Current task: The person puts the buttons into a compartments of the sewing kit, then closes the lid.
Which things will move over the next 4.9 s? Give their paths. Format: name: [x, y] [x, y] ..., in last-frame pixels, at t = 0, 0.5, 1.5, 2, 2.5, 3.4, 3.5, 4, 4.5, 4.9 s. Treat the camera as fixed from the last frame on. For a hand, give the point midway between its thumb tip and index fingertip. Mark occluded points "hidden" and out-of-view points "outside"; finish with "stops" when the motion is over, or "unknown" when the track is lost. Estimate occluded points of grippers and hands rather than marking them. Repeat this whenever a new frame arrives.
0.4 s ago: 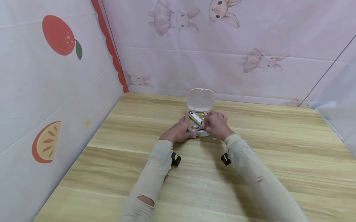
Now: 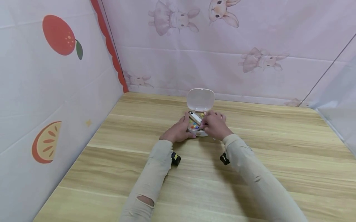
right hand: [199, 129] [198, 129] [199, 126] [209, 124] [219, 129] [223, 137] [223, 137] [222, 137] [223, 135] [224, 134]

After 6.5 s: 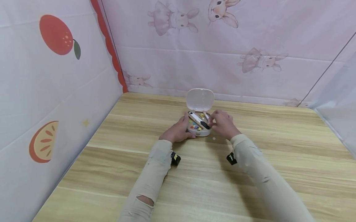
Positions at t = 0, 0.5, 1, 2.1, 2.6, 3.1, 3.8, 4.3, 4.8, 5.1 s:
small black button: [209, 125] [204, 126] [199, 126] stops
right hand: [207, 126] [200, 127] [198, 128] [200, 127] [214, 126] [213, 136] stops

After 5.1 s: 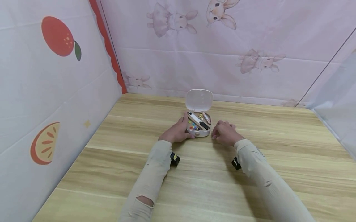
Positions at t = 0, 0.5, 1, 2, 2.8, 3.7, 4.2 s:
small white button: [212, 138] [213, 136] [210, 125] hidden hidden hidden hidden
right hand: [211, 138] [213, 136] [210, 126] [190, 125] [191, 126] [191, 126] [197, 116]

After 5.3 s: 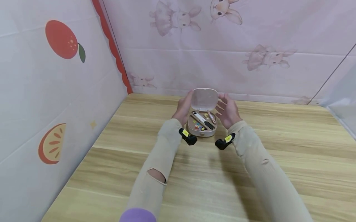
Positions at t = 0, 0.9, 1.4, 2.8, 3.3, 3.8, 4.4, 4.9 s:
left hand: [191, 93] [191, 96] [190, 98] [191, 109] [191, 114] [191, 118] [192, 120] [192, 116]
right hand: [218, 95] [214, 96] [214, 99] [211, 113] [210, 117] [209, 121] [209, 123] [208, 117]

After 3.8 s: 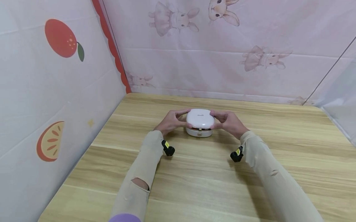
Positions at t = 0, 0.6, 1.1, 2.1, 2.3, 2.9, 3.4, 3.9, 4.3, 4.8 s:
left hand: [190, 117] [190, 119] [190, 115] [198, 121] [198, 121] [196, 117] [194, 112] [196, 113] stops

